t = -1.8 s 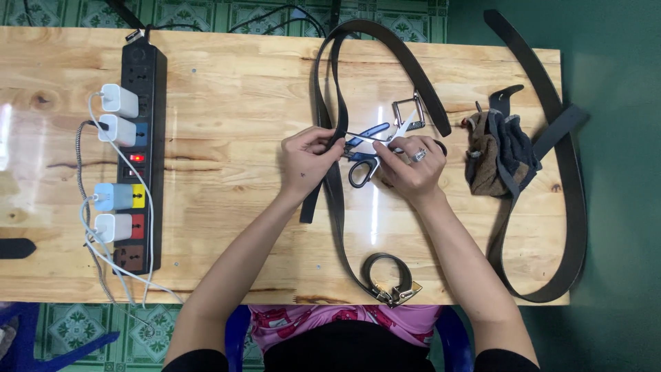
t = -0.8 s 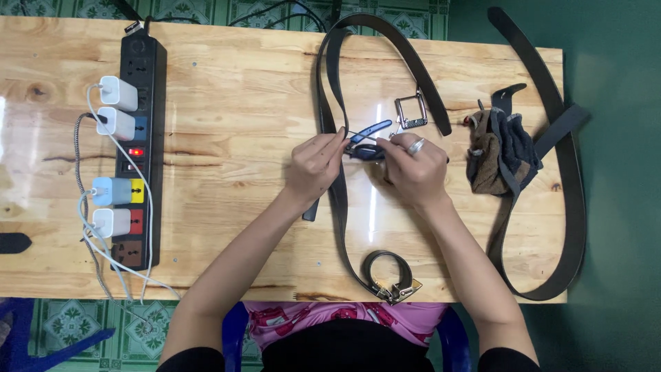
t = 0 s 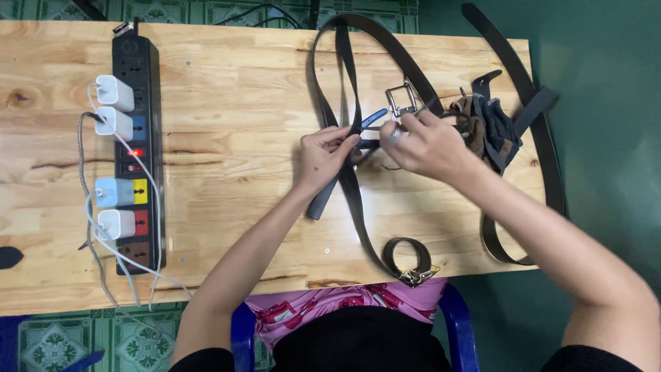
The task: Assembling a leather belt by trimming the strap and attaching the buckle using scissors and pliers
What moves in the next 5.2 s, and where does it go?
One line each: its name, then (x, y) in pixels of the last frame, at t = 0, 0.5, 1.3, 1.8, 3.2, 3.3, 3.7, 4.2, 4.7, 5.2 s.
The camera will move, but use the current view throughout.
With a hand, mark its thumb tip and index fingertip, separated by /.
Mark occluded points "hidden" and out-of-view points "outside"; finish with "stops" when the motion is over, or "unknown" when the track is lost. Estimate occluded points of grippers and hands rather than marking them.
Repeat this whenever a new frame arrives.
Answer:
short black leather strap: (356, 122) (358, 122) (363, 122) (366, 125) (367, 126) (366, 126) (363, 125) (371, 126) (365, 128) (363, 129)
black-handled scissors: (401, 130) (402, 132) (405, 134) (404, 128) (407, 140) (394, 131) (393, 134) (409, 144) (398, 131) (394, 130)
left hand: (355, 137)/(356, 126) (359, 138)/(360, 123) (364, 140)/(363, 126) (362, 145)/(362, 132) (366, 144)/(366, 129) (364, 146)/(364, 131) (363, 144)/(363, 130) (367, 145)/(370, 133) (363, 142)/(364, 131) (363, 140)/(364, 131)
right hand: (395, 127)/(393, 134) (391, 133)/(402, 141) (391, 137)/(402, 138) (395, 136)/(395, 141) (394, 141)/(404, 146) (394, 141)/(401, 140) (397, 135)/(392, 136) (397, 145)/(405, 150) (413, 142)/(414, 132) (409, 138)/(409, 132)

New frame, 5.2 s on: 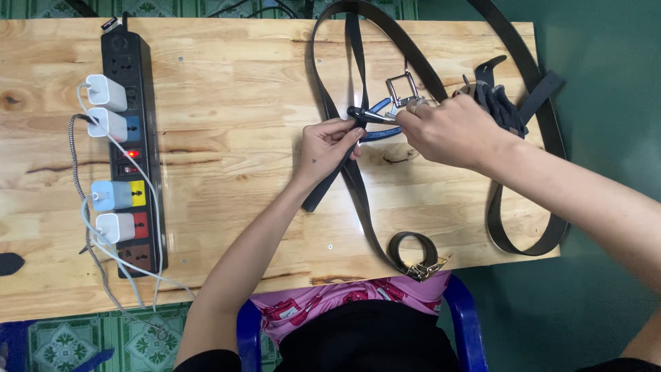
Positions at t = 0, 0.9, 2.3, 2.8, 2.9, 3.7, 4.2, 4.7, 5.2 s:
black-handled scissors: (395, 120) (398, 125) (408, 126) (399, 130) (399, 129) (406, 123) (397, 128) (405, 126) (411, 111)
left hand: (363, 132)/(363, 121) (359, 131)/(360, 115) (362, 132)/(364, 117) (354, 127)/(354, 110) (354, 128)/(352, 112) (355, 127)/(358, 112) (351, 123)/(356, 110) (357, 128)/(360, 117) (360, 130)/(363, 118)
right hand: (410, 128)/(410, 122) (399, 132)/(398, 124) (423, 122)/(424, 131) (429, 127)/(439, 119) (440, 121)/(439, 124) (425, 126)/(435, 149) (430, 170)/(419, 141) (418, 164)/(414, 129) (458, 93)/(466, 62)

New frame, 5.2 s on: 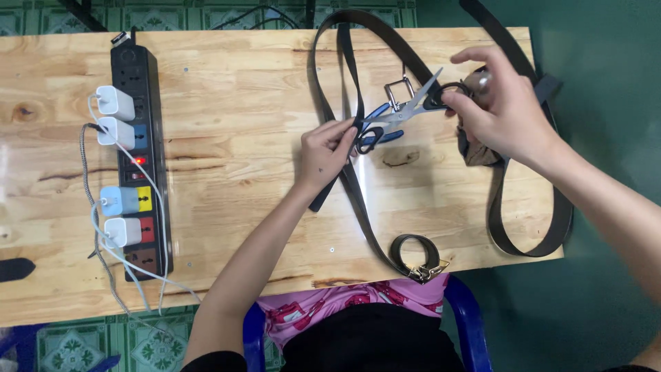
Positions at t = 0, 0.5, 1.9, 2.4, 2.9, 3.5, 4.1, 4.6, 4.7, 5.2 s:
short black leather strap: (359, 118) (359, 117) (362, 118) (362, 119) (361, 118) (353, 114) (361, 116) (368, 114) (369, 113) (379, 116)
black-handled scissors: (405, 113) (401, 118) (403, 117) (399, 125) (401, 139) (446, 148) (433, 137) (438, 134) stops
left hand: (357, 132)/(359, 120) (353, 129)/(355, 117) (357, 133)/(361, 123) (355, 132)/(357, 122) (356, 132)/(360, 122) (346, 127)/(351, 112) (352, 130)/(356, 123) (363, 138)/(365, 124) (361, 137)/(364, 123) (376, 148)/(375, 125)
right hand: (449, 94)/(456, 64) (446, 112)/(442, 111) (444, 104)/(443, 83) (449, 109)/(446, 108) (443, 163)/(437, 131) (476, 189)/(476, 177) (453, 168)/(456, 168) (365, 159)/(368, 121) (364, 160)/(370, 121) (383, 141)/(391, 117)

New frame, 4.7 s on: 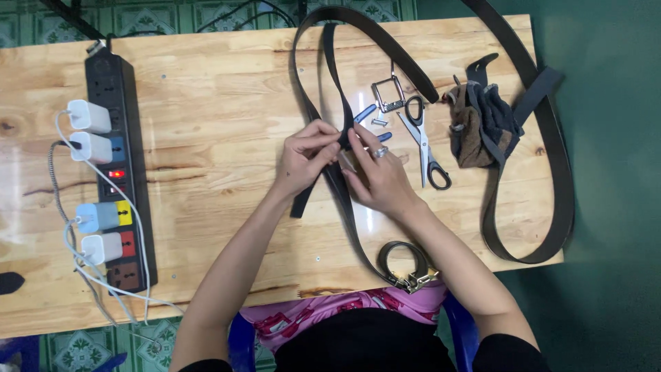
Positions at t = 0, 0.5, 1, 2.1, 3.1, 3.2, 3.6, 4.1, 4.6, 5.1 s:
short black leather strap: (347, 121) (359, 123) (364, 123) (364, 124) (334, 118) (336, 121) (346, 120) (350, 122) stops
black-handled scissors: (423, 141) (423, 141) (423, 141) (423, 141) (417, 135) (412, 133) (402, 144) (392, 153) stops
left hand: (340, 146)/(343, 131) (356, 158)/(354, 133) (359, 159)/(354, 134) (355, 159)/(353, 152) (328, 133)/(331, 128) (331, 136)/(335, 131) (340, 143)/(342, 131) stops
right hand: (344, 170)/(347, 130) (364, 149)/(372, 124) (370, 141)/(367, 122) (361, 153)/(362, 141) (407, 141)/(423, 136) (407, 142)/(422, 135) (397, 144)/(399, 142) (389, 146)/(385, 154) (389, 146)/(381, 150) (388, 148)/(380, 150)

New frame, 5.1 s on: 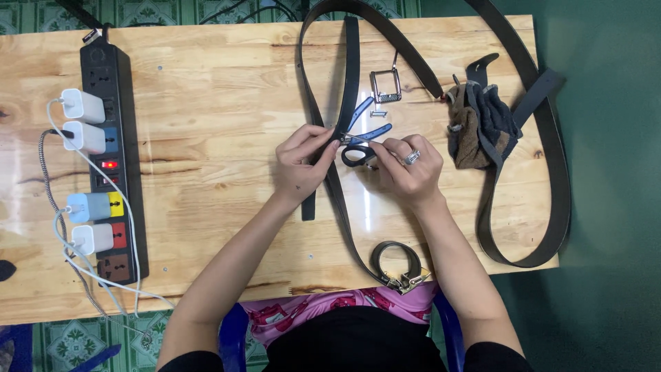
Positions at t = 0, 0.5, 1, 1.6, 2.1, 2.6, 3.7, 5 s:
short black leather strap: (344, 119) (340, 118) (341, 118) (343, 119) (346, 121) (332, 129) (319, 127) (321, 129)
black-handled scissors: (380, 150) (385, 148) (383, 146) (374, 143) (382, 148) (357, 149) (348, 161) (359, 146)
left hand: (335, 140)/(335, 124) (333, 136)/(334, 121) (334, 137)/(335, 124) (334, 141)/(339, 127) (335, 143)/(341, 128) (327, 144)/(330, 128) (315, 137)/(319, 121) (316, 141)/(317, 124)
right hand: (381, 145)/(373, 147) (370, 147)/(369, 152) (373, 147)/(366, 150) (374, 141)/(368, 144) (375, 143)/(370, 146) (362, 144)/(361, 149) (385, 158)/(386, 124) (350, 148)/(346, 145)

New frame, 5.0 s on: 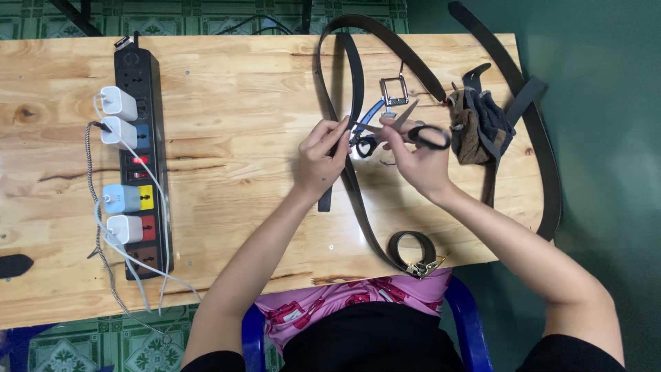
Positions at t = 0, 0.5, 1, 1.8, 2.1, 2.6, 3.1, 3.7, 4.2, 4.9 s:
short black leather strap: (351, 120) (362, 121) (345, 115) (339, 114) (346, 117) (356, 119) (340, 114) (346, 113) stops
black-handled scissors: (390, 130) (396, 144) (372, 150) (364, 139) (375, 142) (386, 155) (397, 174) (430, 144) (432, 142) (433, 140)
left hand: (346, 131)/(349, 114) (352, 134)/(359, 121) (344, 122)/(345, 115) (336, 123)/(340, 125) (337, 127)/(342, 112) (342, 133)/(351, 118) (334, 123)/(337, 110) (340, 122)/(342, 115) (345, 121)/(349, 112) (335, 111)/(336, 110)
right hand: (380, 134)/(376, 131) (401, 134)/(399, 136) (369, 164)/(360, 156) (371, 142)/(373, 140) (372, 149)/(379, 136) (385, 147)/(377, 152) (389, 170)/(391, 154) (424, 152)/(430, 136) (431, 143)/(434, 138) (438, 142)/(437, 142)

